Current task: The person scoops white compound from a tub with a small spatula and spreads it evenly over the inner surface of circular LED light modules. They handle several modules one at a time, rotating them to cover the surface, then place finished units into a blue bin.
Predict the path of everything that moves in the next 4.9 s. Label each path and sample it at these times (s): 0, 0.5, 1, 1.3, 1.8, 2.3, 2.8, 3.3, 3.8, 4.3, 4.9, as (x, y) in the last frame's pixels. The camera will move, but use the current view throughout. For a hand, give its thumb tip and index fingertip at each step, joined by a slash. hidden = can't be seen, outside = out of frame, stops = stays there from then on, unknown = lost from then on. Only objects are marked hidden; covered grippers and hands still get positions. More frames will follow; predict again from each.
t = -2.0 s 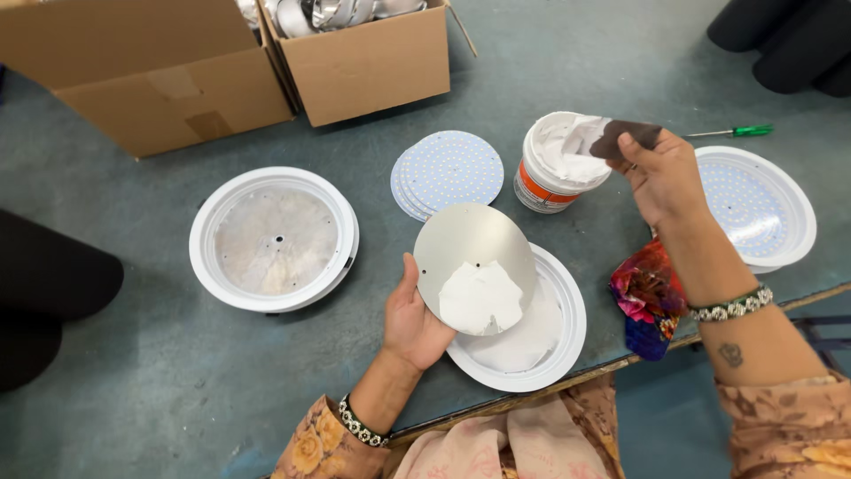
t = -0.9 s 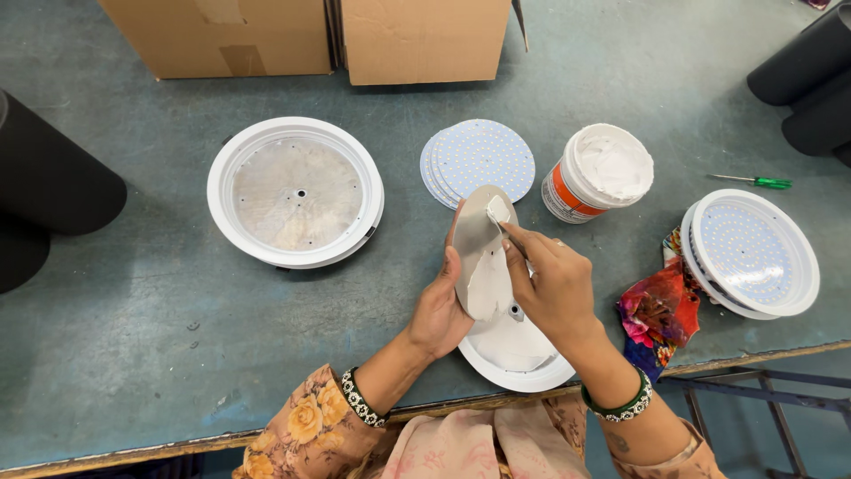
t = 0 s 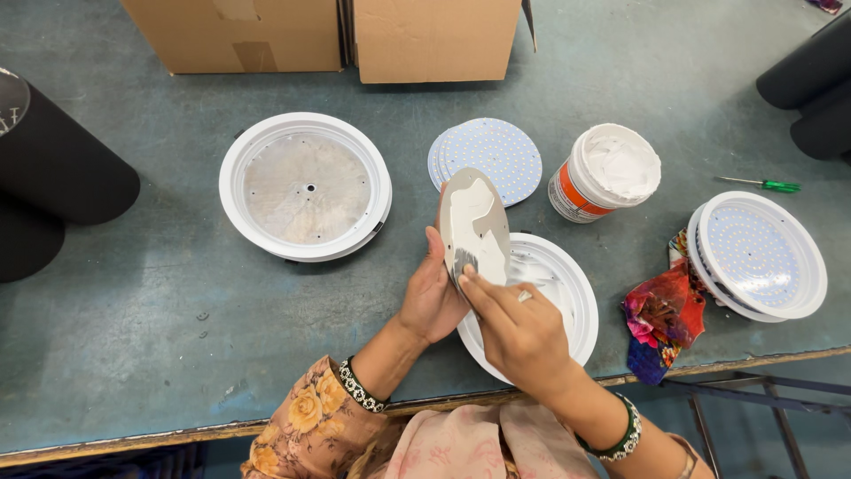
round LED board with metal back: (475, 238) (496, 242) (499, 247) (500, 248) (494, 249) (497, 251) (512, 258) (500, 252) (490, 250) stops
small flat metal spatula: (465, 263) (536, 241) (485, 266) (492, 224) (486, 300) (490, 311) (560, 223) (525, 224) (485, 233) (474, 250) (479, 267)
left hand: (426, 231)/(456, 195) (429, 223)/(489, 219) (437, 235)/(496, 233) (445, 237)/(497, 233) (439, 236)/(496, 233) (440, 236)/(497, 234) (466, 252)/(513, 238) (467, 250)/(494, 211) (457, 245)/(482, 208) (430, 237)/(484, 209) (422, 235)/(482, 211)
right hand: (482, 305)/(466, 276) (561, 268)/(552, 247) (527, 283)/(503, 263) (526, 245)/(513, 228) (528, 311)/(501, 299) (538, 322)/(512, 310) (556, 228)/(557, 210) (521, 231)/(524, 210) (496, 259)/(489, 233) (495, 282)/(483, 259) (501, 297)/(488, 273)

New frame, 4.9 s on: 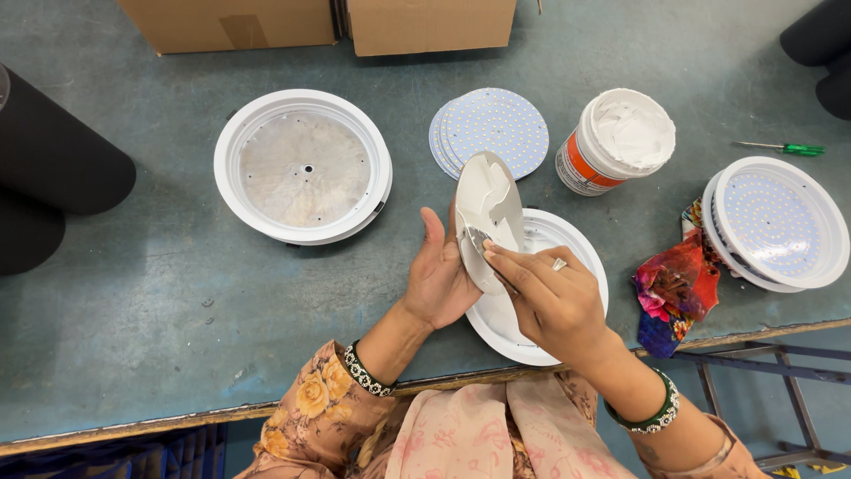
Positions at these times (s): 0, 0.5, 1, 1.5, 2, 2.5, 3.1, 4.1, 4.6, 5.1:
round LED board with metal back: (489, 220) (514, 228) (511, 237) (509, 237) (511, 243) (514, 245) (508, 239) (513, 237) (505, 225) (507, 226)
small flat metal spatula: (480, 243) (581, 227) (659, 135) (651, 137) (715, 122) (687, 186) (543, 209) (544, 207) (495, 245) (538, 228)
left hand: (421, 212)/(484, 184) (439, 204)/(504, 201) (439, 206)/(499, 202) (436, 207)/(496, 204) (442, 209)/(502, 211) (446, 208)/(504, 209) (444, 210)/(502, 209) (444, 212)/(503, 210) (435, 211)/(495, 206) (436, 209)/(499, 204)
right hand: (503, 274)/(489, 250) (596, 244)/(585, 219) (668, 133)/(661, 122) (660, 144)/(654, 137) (718, 118)/(712, 116) (693, 180)/(686, 174) (575, 232)/(554, 216) (574, 229)/(558, 213) (533, 266)/(508, 254) (571, 247)/(547, 238)

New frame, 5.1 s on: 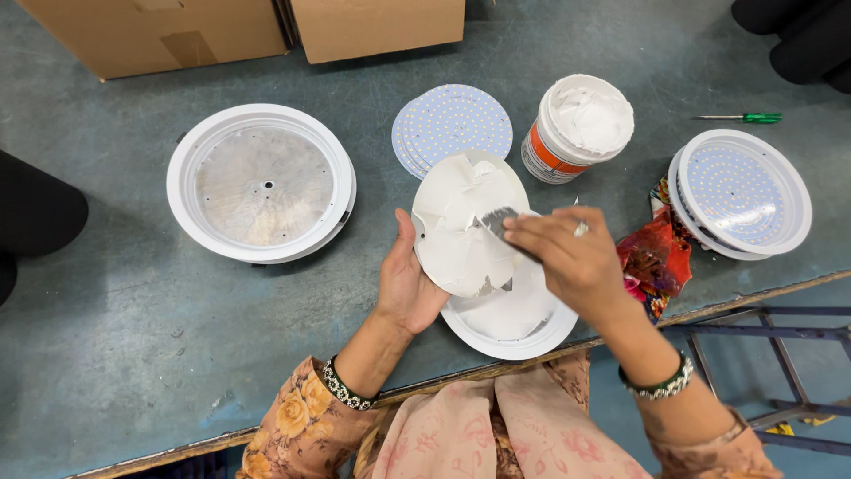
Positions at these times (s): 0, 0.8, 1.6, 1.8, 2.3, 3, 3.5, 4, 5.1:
small flat metal spatula: (501, 224) (488, 267) (539, 189) (506, 180) (545, 194) (536, 208) (520, 257) (538, 250) (499, 291)
left hand: (398, 213)/(463, 201) (400, 215)/(461, 202) (422, 227)/(478, 215) (422, 228)/(476, 215) (409, 222)/(470, 207) (395, 217)/(455, 199) (384, 210)/(442, 199) (385, 211)/(449, 201) (392, 216)/(454, 204)
right hand: (536, 240)/(510, 234) (527, 270)/(501, 265) (537, 196)/(534, 177) (518, 204)/(514, 186) (550, 203)/(547, 187) (553, 220)/(546, 204) (555, 275)/(530, 273) (572, 270)/(554, 260) (530, 312)/(511, 295)

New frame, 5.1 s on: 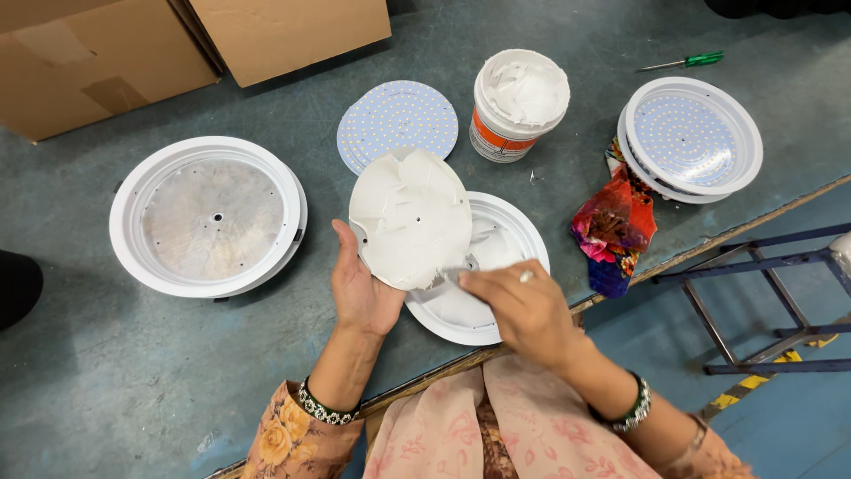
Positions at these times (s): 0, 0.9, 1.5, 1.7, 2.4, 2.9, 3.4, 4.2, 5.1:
round LED board with metal back: (411, 220) (449, 232) (469, 275) (451, 269) (447, 268) (364, 86) (462, 10) outside outside
small flat metal spatula: (453, 275) (641, 255) (624, 270) (618, 251) (602, 220) (598, 215) (597, 234) (581, 226) (594, 219)
white round light housing: (476, 266) (476, 266) (476, 266) (476, 266) (456, 273) (372, 84) (467, 11) outside outside
white round light housing: (207, 216) (207, 216) (207, 216) (207, 216) (207, 216) (207, 216) (207, 216) (207, 216) (224, 195)
left hand: (334, 221)/(399, 197) (451, 236)/(463, 211) (475, 338)/(482, 307) (453, 333)/(465, 300) (381, 287)/(383, 282) (300, 128)/(315, 128) (425, 3)/(421, 20) (248, 122)/(230, 90) (144, 177)/(138, 172)
right hand: (488, 290)/(464, 277) (650, 263)/(651, 249) (648, 274)/(644, 265) (634, 254)/(630, 244) (609, 221)/(613, 210) (612, 222)/(615, 205) (608, 229)/(606, 216) (600, 226)/(599, 213) (608, 221)/(605, 199)

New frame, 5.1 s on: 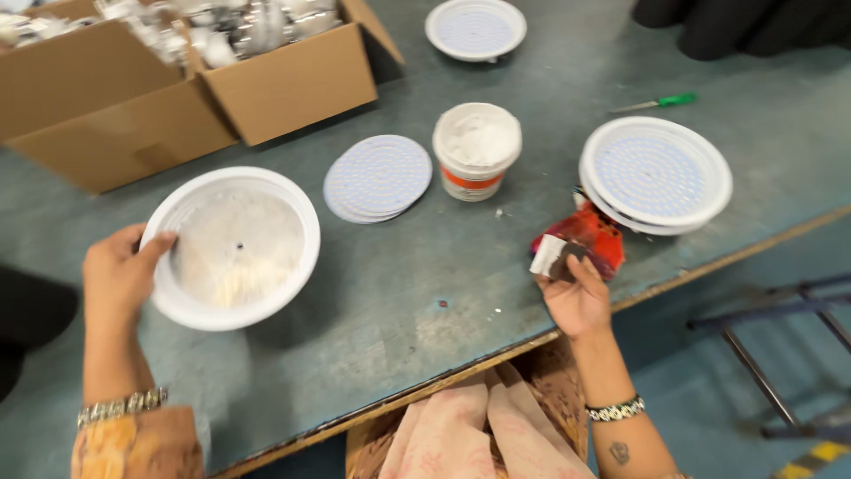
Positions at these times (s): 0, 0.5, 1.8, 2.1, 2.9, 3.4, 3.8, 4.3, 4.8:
small flat metal spatula: (560, 258) (553, 259) (639, 335) (632, 333) (644, 334) (636, 330) (628, 320) (660, 331) (644, 320)
white round light housing: (234, 247) (397, 286) (406, 280) stops
colorful floral cloth: (589, 237) (589, 237) (518, 226) (520, 237) (496, 288) (518, 287) (526, 285) (540, 308) (534, 273)
left hand: (170, 236)/(168, 233) (361, 249)/(355, 246) (525, 274)/(500, 214) (529, 293)/(509, 228) (541, 352)/(536, 291) (559, 370)/(544, 288) (571, 360)/(558, 288) (565, 303)/(547, 296) (573, 244)/(547, 246)
right hand: (572, 260)/(569, 239) (571, 260)/(567, 242) (659, 337)/(652, 329) (654, 337)/(645, 330) (663, 338)/(656, 330) (658, 337)/(652, 329) (646, 320)/(642, 312) (675, 338)/(668, 333) (659, 326)/(651, 315)

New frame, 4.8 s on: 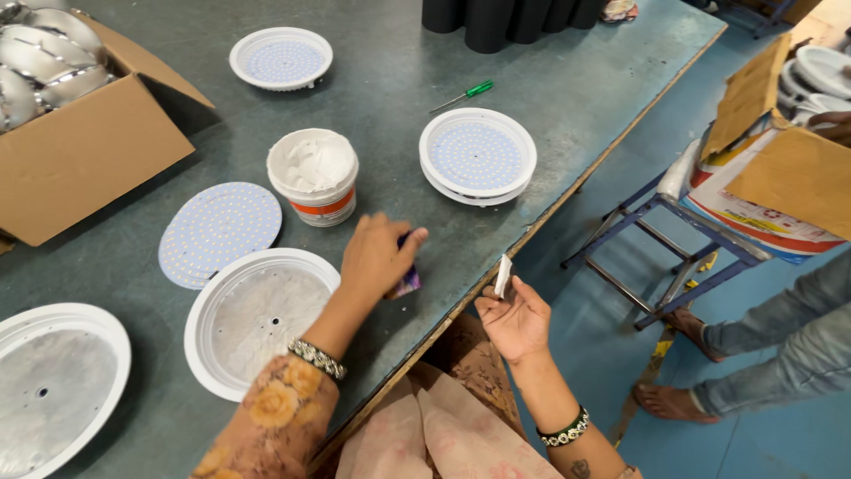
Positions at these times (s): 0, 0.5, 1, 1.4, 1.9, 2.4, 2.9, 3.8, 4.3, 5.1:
small flat metal spatula: (505, 278) (478, 273) (415, 274) (321, 304) (293, 283) (298, 293) (297, 298) (340, 285) (333, 296) (328, 297)
white round light housing: (269, 323) (268, 330) (293, 340) (310, 340) (301, 326) (309, 330) stops
colorful floral cloth: (406, 273) (381, 251) stops
left hand: (425, 235)/(408, 245) (253, 274)/(236, 253) (242, 309)/(239, 298) (262, 307)/(264, 296) (247, 304)/(250, 297) stops
right hand: (518, 279)/(509, 272) (489, 272)/(481, 265) (430, 272)/(419, 264) (352, 310)/(333, 299) (325, 303)/(295, 284) (315, 311)/(294, 294) (317, 323)/(294, 308) (344, 286)/(336, 280) (335, 296)/(327, 289) (330, 296)/(322, 291)

